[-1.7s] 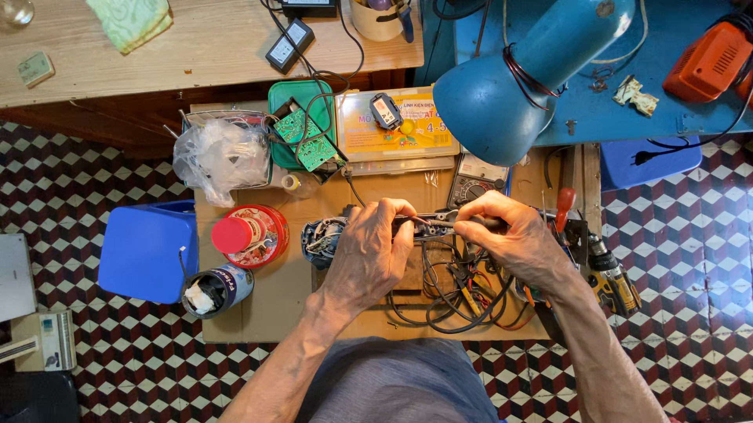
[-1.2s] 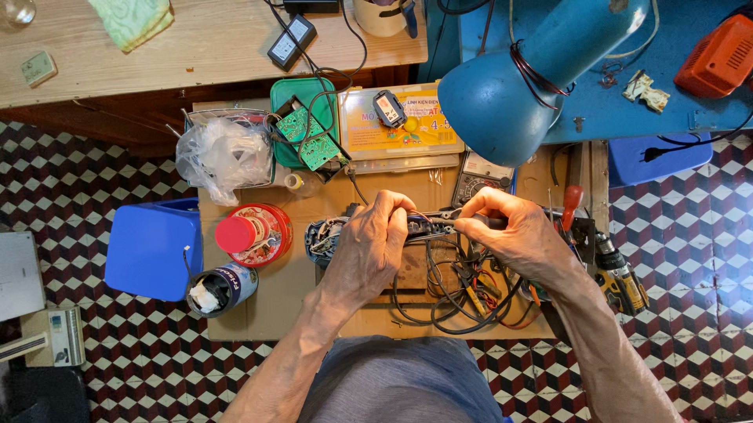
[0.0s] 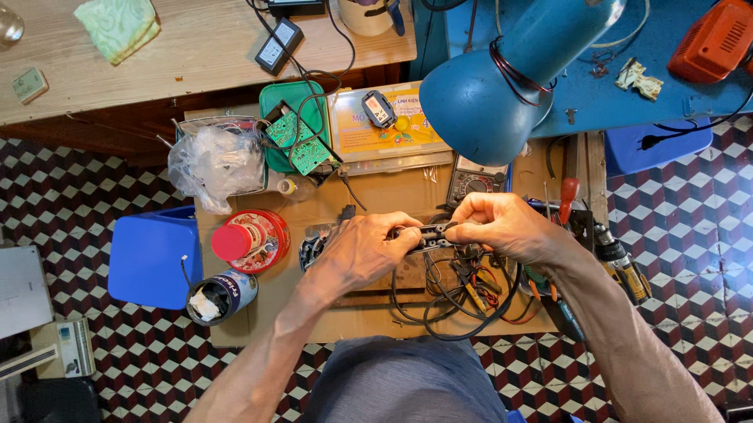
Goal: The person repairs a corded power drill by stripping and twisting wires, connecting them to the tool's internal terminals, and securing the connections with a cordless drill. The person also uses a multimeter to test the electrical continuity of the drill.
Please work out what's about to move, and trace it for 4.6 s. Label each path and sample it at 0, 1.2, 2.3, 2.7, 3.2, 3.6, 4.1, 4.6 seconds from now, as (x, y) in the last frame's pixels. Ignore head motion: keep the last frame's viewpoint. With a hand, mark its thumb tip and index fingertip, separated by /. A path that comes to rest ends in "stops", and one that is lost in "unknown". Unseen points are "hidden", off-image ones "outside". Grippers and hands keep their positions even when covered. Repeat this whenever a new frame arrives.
opened dark corded drill with power cord: (376, 244) (377, 250) (369, 247) (362, 248) stops
left hand: (411, 234)/(416, 230) (412, 236)/(407, 244) (398, 256)/(385, 223) (397, 257)/(386, 225) (399, 255)/(388, 221) (398, 259)/(388, 224) (403, 260)/(397, 221) (390, 229)/(401, 228)
right hand: (450, 234)/(455, 235) (438, 232)/(449, 228) (437, 235)/(445, 228) (435, 241)/(441, 230) (438, 229)/(442, 239) (441, 229)/(443, 245) (438, 235)/(449, 244) (435, 237)/(446, 245)

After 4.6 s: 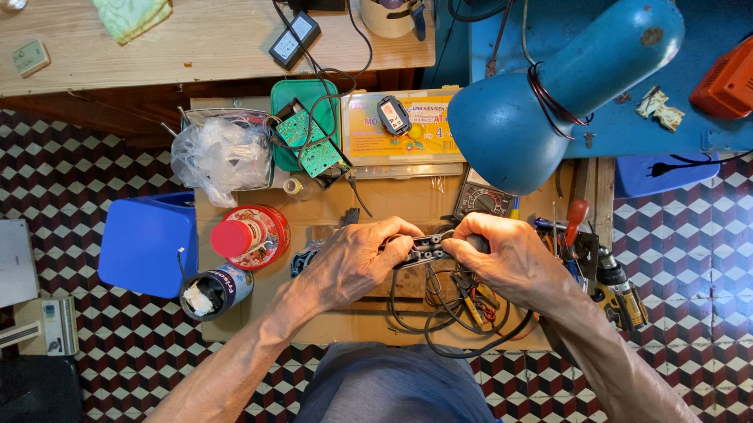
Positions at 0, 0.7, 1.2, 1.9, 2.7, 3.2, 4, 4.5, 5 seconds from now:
left hand: (408, 239)/(417, 237) (416, 244)/(414, 251) (416, 240)/(413, 250) (408, 234)/(412, 250) (414, 230)/(409, 244) stops
right hand: (450, 249)/(460, 257) (443, 244)/(455, 245) (442, 240)/(456, 246) (442, 234)/(453, 238) (441, 235)/(453, 242) (450, 227)/(459, 217) (478, 250)/(476, 224) (468, 241)/(460, 230) (497, 224)/(492, 203)

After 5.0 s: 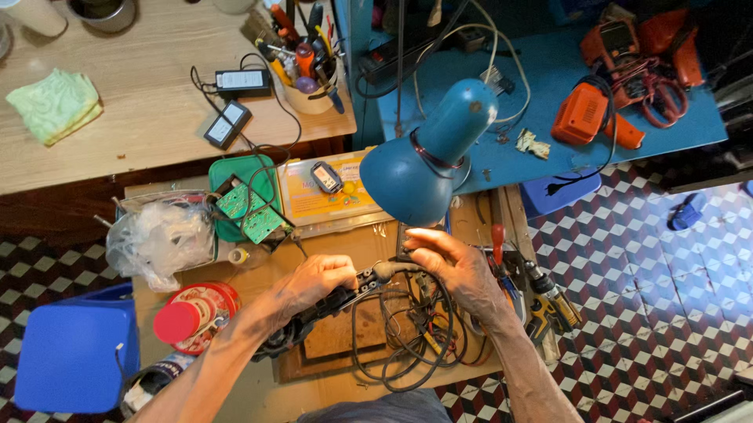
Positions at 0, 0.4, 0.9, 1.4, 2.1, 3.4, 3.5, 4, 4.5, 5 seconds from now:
yellow and black cordless drill: (551, 305) (551, 305) (551, 305) (551, 305) (551, 305) (551, 305) (551, 305) (550, 305) (594, 329) (642, 363)
small pale cord clamp: hidden (486, 174) (441, 211) (370, 269) hidden (373, 266) (373, 267) (369, 264) (372, 269) (387, 268)
left hand: (352, 276)/(349, 293) (352, 275)/(348, 292) (360, 279)/(359, 292) (363, 269)/(360, 281) (365, 266)/(365, 277) (354, 267)/(356, 279) (350, 267)/(351, 281) (354, 267)/(353, 281) (355, 269)/(355, 284) (367, 269)/(365, 280)
right hand: (422, 257)/(416, 241) (487, 181)/(502, 172) (481, 177)/(484, 176) (378, 267)/(376, 257) (368, 275)/(365, 265) (490, 287)/(490, 273) (553, 293)/(545, 291) (549, 320)/(553, 326) (572, 326)/(582, 325) (601, 365)/(617, 342)

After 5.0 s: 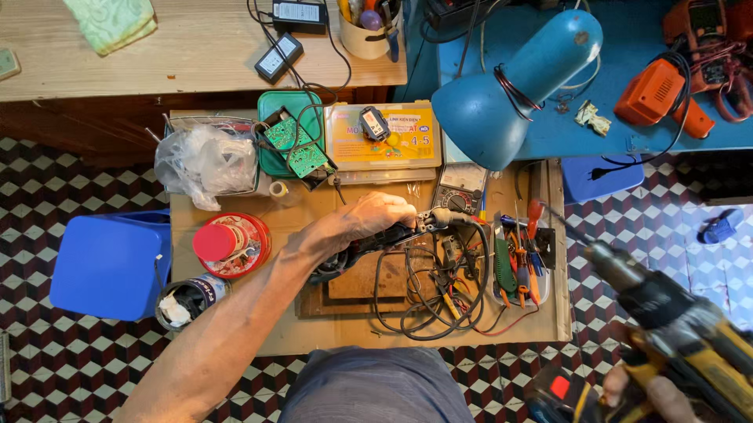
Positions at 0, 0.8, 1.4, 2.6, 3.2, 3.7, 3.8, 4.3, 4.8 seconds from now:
opened dark corded drill with power cord: (365, 244) (371, 247) (381, 248) (374, 233) (374, 238) (379, 238) stops
yellow and black cordless drill: (676, 347) (670, 334) (638, 324) (407, 273) (399, 277) stops
small pale cord clamp: (426, 221) (433, 221) (444, 224) (430, 210) (436, 213) (434, 213) (433, 213) (431, 214) (476, 214)
left hand: (406, 219)/(401, 231) (419, 223)/(418, 226) (428, 223)/(418, 230) (411, 207)/(408, 217) (418, 213)/(417, 219) (423, 211)/(411, 219) (427, 208)/(413, 219) (422, 214)/(419, 218) (423, 211)/(414, 228)
right hand: (629, 345)/(649, 326) (627, 341)/(640, 301) (588, 339)/(594, 307) (389, 266)/(391, 257) (438, 264)/(435, 258) (433, 234)/(433, 203) (434, 233)/(430, 206) (440, 225)/(441, 201) (493, 220)/(471, 212)

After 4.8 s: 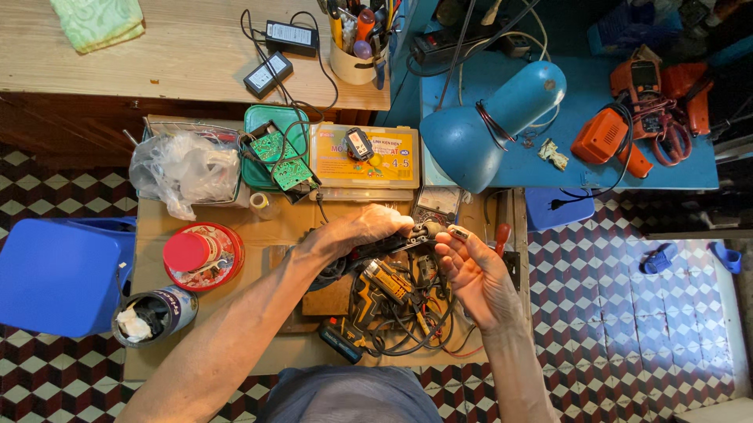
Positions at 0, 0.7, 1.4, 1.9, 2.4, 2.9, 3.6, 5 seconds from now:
small pale cord clamp: (459, 233) (448, 236) (443, 234) (442, 234) (518, 197) (520, 168) hidden hidden
left hand: (409, 228)/(399, 243) (408, 230)/(399, 242) (407, 230)/(396, 238) (406, 231)/(397, 240) (392, 240)/(390, 246) (403, 235)/(396, 248) stops
right hand: (475, 239)/(454, 231) (458, 243)/(455, 230) (460, 237)/(447, 221) (453, 241)/(446, 225) (525, 203)/(521, 195) (523, 172)/(525, 167) (516, 171)/(518, 165) (518, 165)/(524, 158)

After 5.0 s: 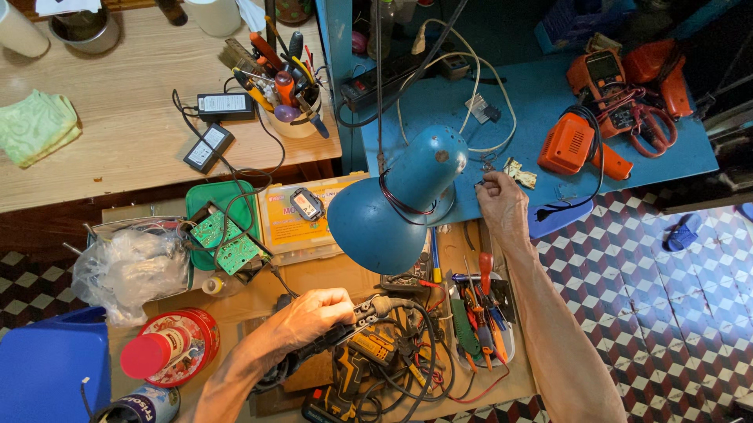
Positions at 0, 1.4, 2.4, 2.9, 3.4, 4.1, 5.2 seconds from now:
left hand: (350, 312)/(343, 326) (349, 316)/(343, 332) (347, 315)/(344, 330) (350, 314)/(349, 326) (356, 303)/(355, 316) stops
right hand: (478, 188)/(485, 178) (483, 196)/(481, 188) (483, 189)/(481, 182) (484, 199)/(484, 190) (389, 325)/(390, 300) (362, 339)/(364, 310) (375, 326)/(375, 322)

